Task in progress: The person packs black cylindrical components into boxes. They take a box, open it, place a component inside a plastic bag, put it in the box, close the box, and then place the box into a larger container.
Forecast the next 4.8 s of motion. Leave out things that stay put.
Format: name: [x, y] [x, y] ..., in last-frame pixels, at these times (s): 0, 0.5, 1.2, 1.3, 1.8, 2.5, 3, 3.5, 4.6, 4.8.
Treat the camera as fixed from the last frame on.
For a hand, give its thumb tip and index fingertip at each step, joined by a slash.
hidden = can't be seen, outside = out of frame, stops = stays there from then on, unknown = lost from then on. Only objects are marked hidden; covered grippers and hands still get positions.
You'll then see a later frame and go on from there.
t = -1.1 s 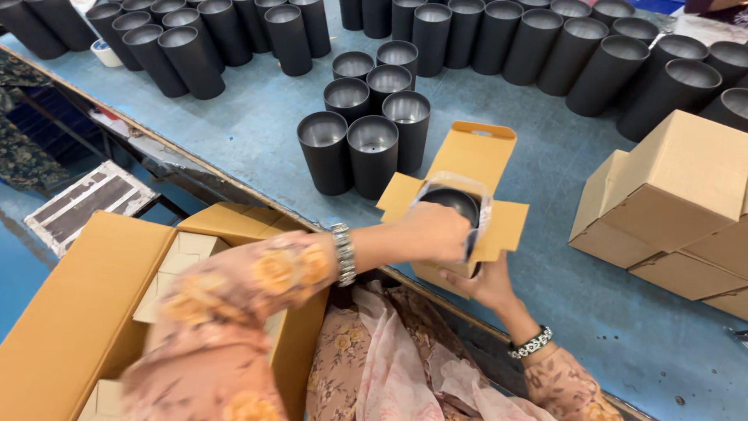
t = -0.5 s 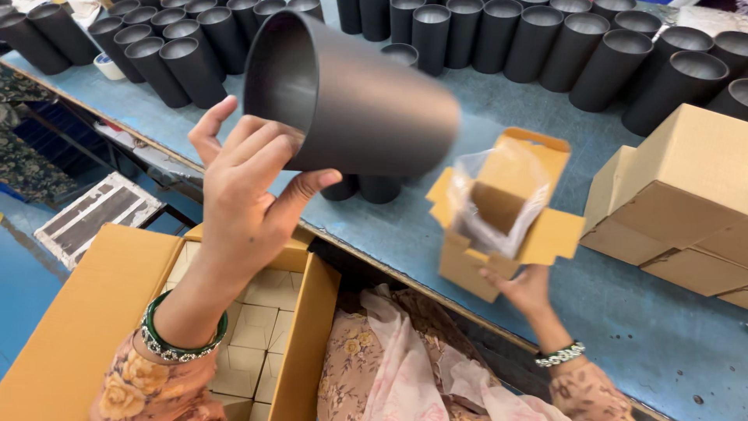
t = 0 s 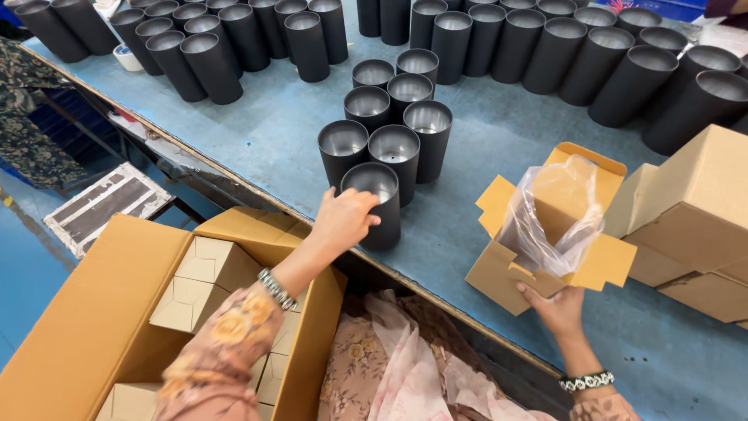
black cylindrical cup: [374, 206] [364, 141] [355, 148] stops
small cardboard box: [540, 251] [544, 249] [507, 255] [507, 255] [498, 257] [496, 268] stops
clear plastic bag: [552, 216] [571, 215] [532, 257] [527, 260] [497, 254] [497, 273] hidden hidden hidden hidden
black cylindrical cup: [342, 152] [318, 116] [316, 127] stops
black cylindrical cup: [396, 160] [406, 135] [402, 142] stops
black cylindrical cup: [429, 139] [452, 131] stops
left hand: [375, 217]/[375, 202] [376, 153]/[368, 116] [501, 276]/[504, 270] [494, 278]/[496, 274] [467, 185]/[472, 169] [497, 229]/[503, 204] [486, 278]/[492, 266] [477, 295]/[488, 282] [490, 302]/[489, 281] [493, 301]/[489, 277]
right hand: [521, 287]/[545, 264] [525, 284]/[546, 265] [496, 296]/[521, 264] [496, 292]/[543, 260] [502, 288]/[534, 248] [506, 295]/[536, 240] [505, 296]/[549, 230] [505, 303]/[539, 248] [503, 304]/[516, 294] [502, 301]/[516, 293]

